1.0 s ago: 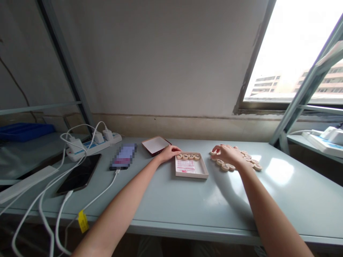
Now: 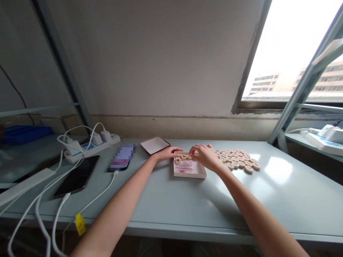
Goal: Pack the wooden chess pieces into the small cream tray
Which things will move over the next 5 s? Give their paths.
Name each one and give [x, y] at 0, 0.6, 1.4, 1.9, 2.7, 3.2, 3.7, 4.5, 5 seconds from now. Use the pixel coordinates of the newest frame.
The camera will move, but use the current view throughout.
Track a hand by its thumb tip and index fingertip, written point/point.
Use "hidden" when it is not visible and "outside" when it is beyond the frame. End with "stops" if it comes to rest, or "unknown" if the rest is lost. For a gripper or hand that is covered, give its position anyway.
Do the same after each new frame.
round wooden chess piece: hidden hidden [216, 154] [190, 157] [190, 160] stops
right hand: [193, 154]/[192, 154] [190, 158]/[188, 156] [217, 162]/[217, 162] [194, 159]/[191, 157] [192, 161]/[188, 162] [214, 163]/[210, 159] unknown

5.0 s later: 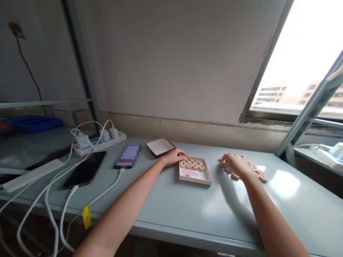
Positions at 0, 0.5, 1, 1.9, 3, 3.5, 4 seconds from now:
round wooden chess piece: [222, 160] [203, 157] [186, 168] [183, 169] stops
left hand: [186, 159]/[188, 157] [186, 159]/[188, 158] [188, 159]/[189, 154] [188, 167]/[190, 156] stops
right hand: [225, 163]/[223, 163] [204, 160]/[203, 158] [186, 167]/[185, 166] [212, 158]/[207, 156] [192, 171]/[189, 167] [208, 164]/[207, 162] [228, 170]/[228, 169]

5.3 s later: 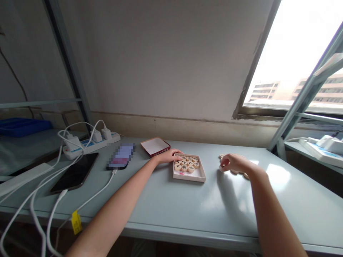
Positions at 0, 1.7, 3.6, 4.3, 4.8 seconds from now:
round wooden chess piece: [222, 168] [196, 168] stops
left hand: [183, 159]/[184, 156] [177, 153]/[178, 154] [182, 161]/[182, 153] [180, 166]/[183, 153] [183, 165]/[183, 153]

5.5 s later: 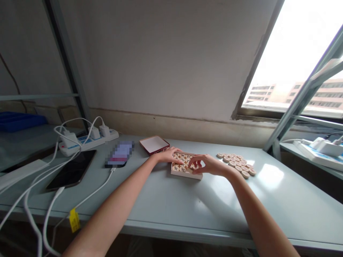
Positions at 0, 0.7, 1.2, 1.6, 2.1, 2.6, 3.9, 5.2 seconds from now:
round wooden chess piece: [191, 168] [194, 175] stops
round wooden chess piece: hidden hidden [217, 158] [200, 168] [198, 169] [203, 178] stops
round wooden chess piece: hidden hidden hidden hidden hidden [222, 157] [180, 157] [180, 157]
left hand: [183, 164]/[183, 153] [183, 164]/[182, 153] [182, 160]/[182, 152] [182, 159]/[182, 153] [182, 160]/[183, 153] [178, 151]/[178, 152] [183, 154]/[182, 157] [183, 156]/[184, 157]
right hand: [193, 172]/[189, 169] [199, 163]/[195, 160] [218, 158]/[215, 159] [201, 169]/[198, 164] [199, 167]/[196, 164] [225, 157]/[222, 160] [196, 151]/[194, 147] [188, 158]/[186, 154]

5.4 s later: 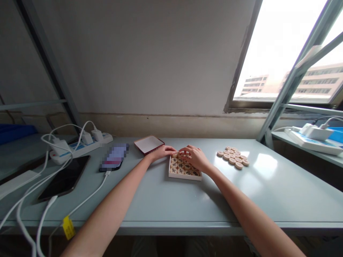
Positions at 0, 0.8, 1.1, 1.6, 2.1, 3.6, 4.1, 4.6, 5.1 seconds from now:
round wooden chess piece: hidden [214, 150] [194, 151] [188, 154] stops
round wooden chess piece: hidden hidden hidden hidden hidden hidden [217, 151] [207, 152] [179, 155]
right hand: [181, 155]/[179, 152] [218, 153]/[213, 153] [193, 151]/[191, 148] [188, 156]/[186, 153] [209, 148]/[206, 146] [215, 145]/[217, 141] [219, 150]/[214, 149] [208, 151]/[204, 151] [181, 156]/[179, 153]

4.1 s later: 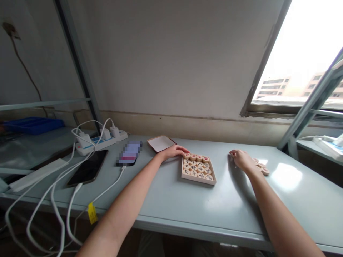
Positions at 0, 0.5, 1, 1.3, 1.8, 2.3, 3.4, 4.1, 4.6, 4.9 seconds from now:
round wooden chess piece: [232, 156] [221, 156] [193, 157] [187, 158] stops
round wooden chess piece: hidden hidden [225, 155] [225, 155] [225, 155] [225, 155] [206, 150] [195, 159] stops
right hand: [235, 156]/[228, 154] [222, 155]/[217, 155] [195, 158]/[192, 155] [189, 163]/[186, 159] [189, 162]/[185, 159] [190, 161]/[188, 159] [206, 151]/[205, 150] [195, 162]/[193, 158] [195, 162]/[194, 158] [213, 152]/[211, 150]

